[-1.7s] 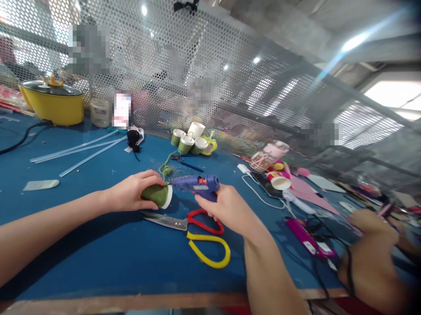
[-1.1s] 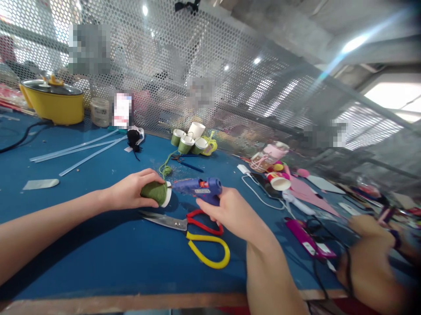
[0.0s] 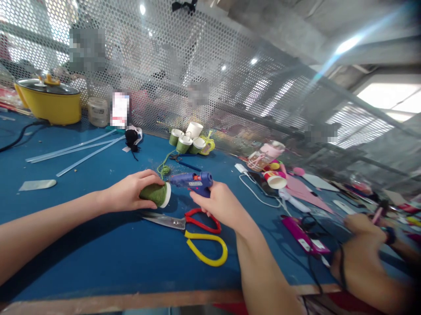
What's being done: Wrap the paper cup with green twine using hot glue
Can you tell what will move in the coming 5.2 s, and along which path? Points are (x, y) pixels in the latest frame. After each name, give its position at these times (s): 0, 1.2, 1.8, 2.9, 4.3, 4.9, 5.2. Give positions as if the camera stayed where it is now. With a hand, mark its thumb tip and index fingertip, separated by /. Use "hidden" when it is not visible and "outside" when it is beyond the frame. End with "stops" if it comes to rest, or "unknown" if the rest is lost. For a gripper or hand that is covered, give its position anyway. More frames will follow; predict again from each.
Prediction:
paper cup wrapped in green twine: (156, 194) (163, 195) (164, 199) (163, 201) (158, 188) (160, 192) (162, 201)
left hand: (157, 204)/(165, 186) (157, 204)/(169, 196) (156, 208)/(170, 201) (162, 216)/(170, 190) (161, 192)/(160, 170) (163, 203)/(165, 182) (163, 211)/(168, 185)
right hand: (192, 193)/(200, 199) (173, 169)/(162, 186) (165, 182)/(167, 181) (174, 176)/(176, 180) (172, 184)/(174, 190) (176, 180)/(175, 183) (174, 177)/(169, 186)

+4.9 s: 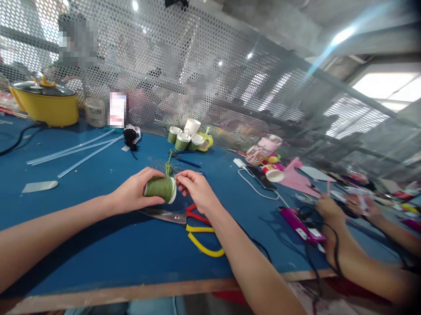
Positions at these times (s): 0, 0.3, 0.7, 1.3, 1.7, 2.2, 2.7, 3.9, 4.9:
paper cup wrapped in green twine: (160, 189) (163, 197) (164, 199) (165, 204) (157, 184) (157, 186) (152, 186) stops
blue hot glue gun: (199, 175) (199, 175) (199, 175) (199, 175) (199, 175) (198, 165) (197, 175) (194, 184) (194, 185)
left hand: (164, 199)/(165, 179) (164, 207)/(168, 182) (163, 209)/(168, 181) (165, 214)/(175, 191) (161, 193)/(162, 175) (158, 194)/(162, 176) (152, 195)/(160, 177) stops
right hand: (176, 176)/(175, 180) (173, 173)/(169, 183) (169, 179)/(170, 183) (167, 177)/(166, 182) (205, 178)/(206, 179) (203, 176)/(202, 169) (189, 186)/(195, 196) (188, 194)/(196, 201) (188, 194)/(195, 201)

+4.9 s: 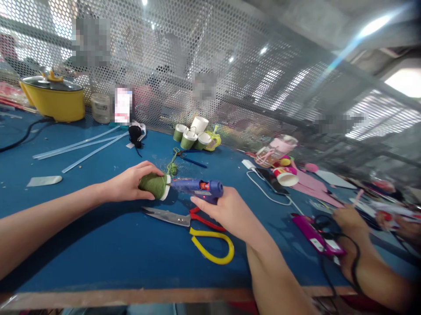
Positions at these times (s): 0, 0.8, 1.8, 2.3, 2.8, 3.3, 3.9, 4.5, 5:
blue hot glue gun: (201, 188) (200, 182) (201, 180) (202, 185) (201, 187) (200, 190) (201, 183) (201, 176) (207, 171)
right hand: (194, 196)/(201, 204) (194, 191)/(204, 202) (192, 189)/(200, 200) (195, 195)/(209, 211) (194, 198)/(209, 214) (192, 201)/(207, 214) (193, 192)/(205, 205) (191, 186)/(197, 198) (202, 177)/(205, 184)

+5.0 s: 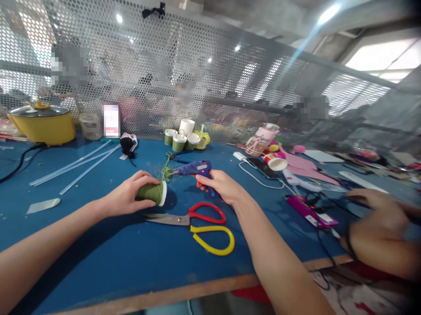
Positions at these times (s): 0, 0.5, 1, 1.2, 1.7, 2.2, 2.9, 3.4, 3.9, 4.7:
paper cup wrapped in green twine: (152, 192) (152, 194) (152, 194) (152, 194) (153, 194) (152, 194) (154, 194) (155, 191) (157, 194) (160, 207)
blue hot glue gun: (196, 170) (192, 174) (191, 174) (192, 174) (191, 174) (190, 176) (199, 176) (206, 181) stops
left hand: (154, 201)/(159, 185) (154, 202)/(160, 186) (154, 202)/(160, 186) (153, 202)/(159, 186) (153, 202)/(160, 186) (153, 202)/(159, 186) (154, 206)/(155, 183) (154, 201)/(159, 179) (157, 206)/(159, 183) (162, 218)/(163, 197)
right hand: (194, 177)/(198, 183) (189, 181)/(194, 186) (187, 182)/(193, 187) (189, 180)/(193, 186) (187, 180)/(192, 186) (187, 183)/(193, 189) (198, 177)/(204, 186) (169, 171)/(170, 185) (169, 165)/(169, 170) (173, 155)/(176, 165)

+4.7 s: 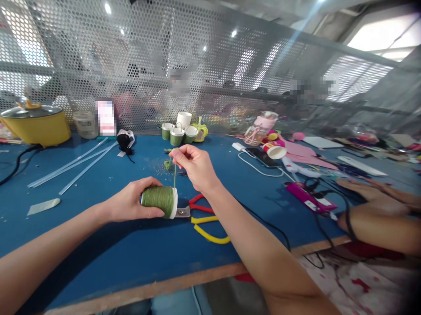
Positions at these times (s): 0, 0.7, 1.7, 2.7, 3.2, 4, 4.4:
paper cup wrapped in green twine: (160, 201) (161, 200) (161, 195) (152, 178) (149, 183) (140, 167) (139, 168)
blue hot glue gun: (204, 172) (204, 172) (204, 172) (204, 172) (204, 172) (202, 167) (221, 147)
left hand: (163, 211)/(163, 191) (163, 214)/(165, 188) (161, 209)/(166, 184) (156, 178)/(153, 172) (149, 167)/(157, 177) (139, 162)/(143, 162) (137, 163)/(140, 162)
right hand: (170, 149)/(173, 158) (168, 157)/(172, 165) (163, 168)/(170, 176) (173, 159)/(175, 174) (160, 176)/(161, 183) (211, 176)/(212, 171) (215, 159)/(215, 157)

